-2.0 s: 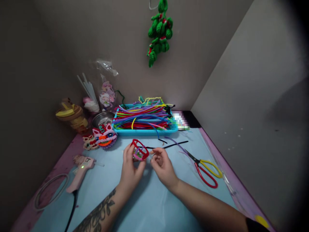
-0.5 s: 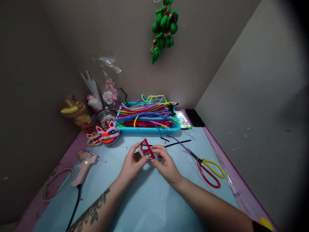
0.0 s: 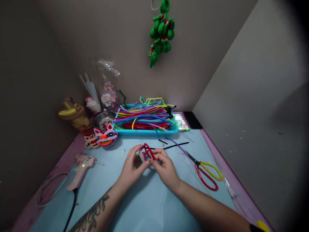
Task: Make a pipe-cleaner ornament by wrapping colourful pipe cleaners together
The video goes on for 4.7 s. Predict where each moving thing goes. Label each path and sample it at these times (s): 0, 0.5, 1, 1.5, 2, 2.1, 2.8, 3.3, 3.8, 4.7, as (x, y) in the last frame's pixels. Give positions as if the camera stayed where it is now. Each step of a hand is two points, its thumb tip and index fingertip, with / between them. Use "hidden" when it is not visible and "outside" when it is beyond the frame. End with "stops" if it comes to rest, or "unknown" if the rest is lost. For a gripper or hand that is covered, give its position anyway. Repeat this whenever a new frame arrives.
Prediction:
left hand: (148, 162)/(144, 147) (147, 161)/(143, 147) (145, 164)/(148, 151) (147, 160)/(143, 145) (147, 163)/(147, 149) (147, 164)/(147, 149) (143, 166)/(152, 157) (147, 169)/(148, 151) (144, 166)/(148, 155) (141, 161)/(144, 156)
right hand: (151, 160)/(152, 163) (150, 160)/(148, 159) (151, 159)/(152, 163) (150, 160)/(151, 163) (152, 158)/(152, 162) (152, 158)/(152, 163) (154, 155)/(153, 158) (154, 156)/(154, 162) (151, 166)/(151, 165) (156, 163)/(150, 152)

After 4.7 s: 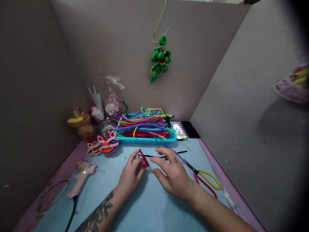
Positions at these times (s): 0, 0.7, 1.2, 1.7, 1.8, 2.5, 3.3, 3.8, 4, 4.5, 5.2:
red-rimmed multicolour pipe-cleaner ornament: (142, 159) (141, 160) (139, 177) (143, 179) (144, 180) (147, 181) (143, 179) (143, 180) (146, 178) (145, 181) (144, 183)
left hand: (141, 168)/(145, 163) (142, 167)/(142, 164) (140, 182)/(139, 180) (144, 190)/(146, 187) (145, 191)/(147, 188) (145, 196)/(150, 191) (144, 187)/(142, 173) (144, 186)/(143, 171) (148, 193)/(138, 165) (138, 189)/(137, 167) (142, 191)/(138, 171)

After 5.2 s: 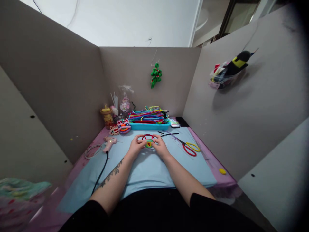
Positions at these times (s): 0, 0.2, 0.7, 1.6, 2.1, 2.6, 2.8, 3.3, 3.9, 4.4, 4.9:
red-rimmed multicolour pipe-cleaner ornament: (149, 141) (148, 142) (148, 140) (152, 137) (149, 140) (149, 139) (151, 136) (143, 137) (137, 135) (139, 138) (135, 137)
left hand: (147, 141)/(144, 136) (148, 141)/(145, 136) (149, 143)/(146, 135) (146, 140)/(144, 138) (148, 141)/(146, 137) (149, 142)/(146, 136) (147, 140)/(143, 134) (142, 137)/(141, 134) (134, 135)/(136, 136) (136, 138)/(138, 138) (133, 138)/(135, 138)
right hand: (151, 143)/(151, 145) (150, 142)/(151, 144) (152, 141)/(152, 138) (155, 138)/(155, 140) (152, 140)/(152, 142) (151, 140)/(151, 142) (153, 140)/(152, 140) (153, 142)/(152, 138) (163, 113)/(161, 112) (147, 114)/(147, 114) (147, 113)/(147, 113)

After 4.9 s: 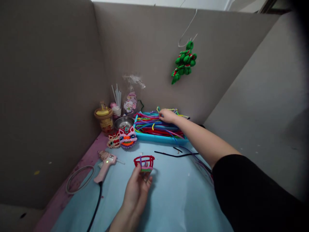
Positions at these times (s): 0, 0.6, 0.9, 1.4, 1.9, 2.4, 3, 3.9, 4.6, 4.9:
red-rimmed multicolour pipe-cleaner ornament: (144, 164) (144, 165) (145, 166) (143, 165) (135, 162) (147, 164) (146, 163) (157, 166) stops
long red pipe cleaner: hidden (164, 109) (167, 108) (169, 103) (176, 130) (187, 177) (192, 189) (192, 198) stops
left hand: (141, 165)/(144, 165) (141, 167)/(143, 166) (141, 167)/(144, 166) (140, 166)/(142, 165) (132, 164)/(131, 158) (143, 164)/(144, 160) (145, 163)/(141, 157) (154, 170)/(148, 158) (157, 172)/(150, 160) (158, 171)/(150, 159)
right hand: (160, 118)/(160, 118) (162, 111)/(161, 110) (163, 110)/(164, 111) (169, 102)/(166, 102) (170, 128)/(168, 131) (178, 178)/(176, 178) (173, 172)/(167, 167) (168, 173)/(164, 169) (164, 178)/(162, 170) (164, 176)/(162, 169)

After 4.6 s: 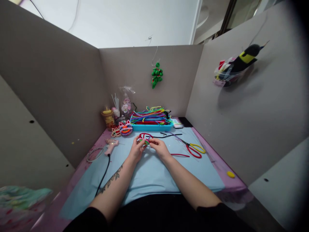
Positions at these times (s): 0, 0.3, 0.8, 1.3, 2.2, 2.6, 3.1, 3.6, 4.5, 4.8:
red-rimmed multicolour pipe-cleaner ornament: (146, 139) (146, 139) (146, 138) (148, 138) (146, 143) (148, 145) stops
long red pipe cleaner: (168, 153) (168, 153) (167, 154) (169, 154) (171, 155) (171, 155) (172, 148) stops
left hand: (144, 139)/(141, 136) (145, 139)/(141, 136) (147, 142)/(146, 140) (147, 143)/(147, 142) (150, 145)/(149, 140) (149, 142)/(146, 140) (149, 142)/(146, 141) (151, 145)/(148, 141) (152, 146)/(151, 143) (152, 145)/(150, 143)
right hand: (149, 144)/(149, 140) (149, 142)/(149, 140) (150, 143)/(148, 142) (150, 144)/(148, 144) (152, 144)/(149, 145) (148, 148)/(148, 146) (153, 144)/(150, 145) (153, 145)/(151, 147) stops

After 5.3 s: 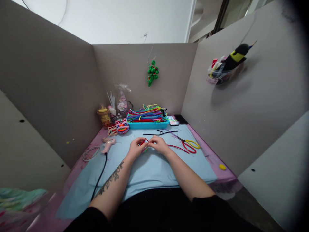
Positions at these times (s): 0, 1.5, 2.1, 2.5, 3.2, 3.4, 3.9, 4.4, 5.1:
red-rimmed multicolour pipe-cleaner ornament: (144, 144) (145, 143) (144, 144) (146, 146) (145, 145) (143, 145) (141, 140) (148, 140) (139, 139)
long red pipe cleaner: (169, 146) (170, 146) (168, 142) (168, 142) (169, 147) (168, 145) (157, 128) (156, 131) (153, 170)
left hand: (148, 143)/(147, 141) (148, 143)/(144, 137) (146, 142)/(141, 138) (148, 145)/(144, 139) (146, 142)/(141, 137) (145, 141)/(140, 136) (141, 137)/(140, 134) (149, 144)/(146, 136) (138, 137)/(133, 133)
right hand: (148, 144)/(148, 145) (150, 141)/(149, 143) (149, 143)/(147, 144) (150, 142)/(148, 144) (149, 141)/(147, 139) (150, 140)/(148, 136) (148, 141)/(146, 139) (151, 136)/(152, 137) (142, 148)/(140, 150)

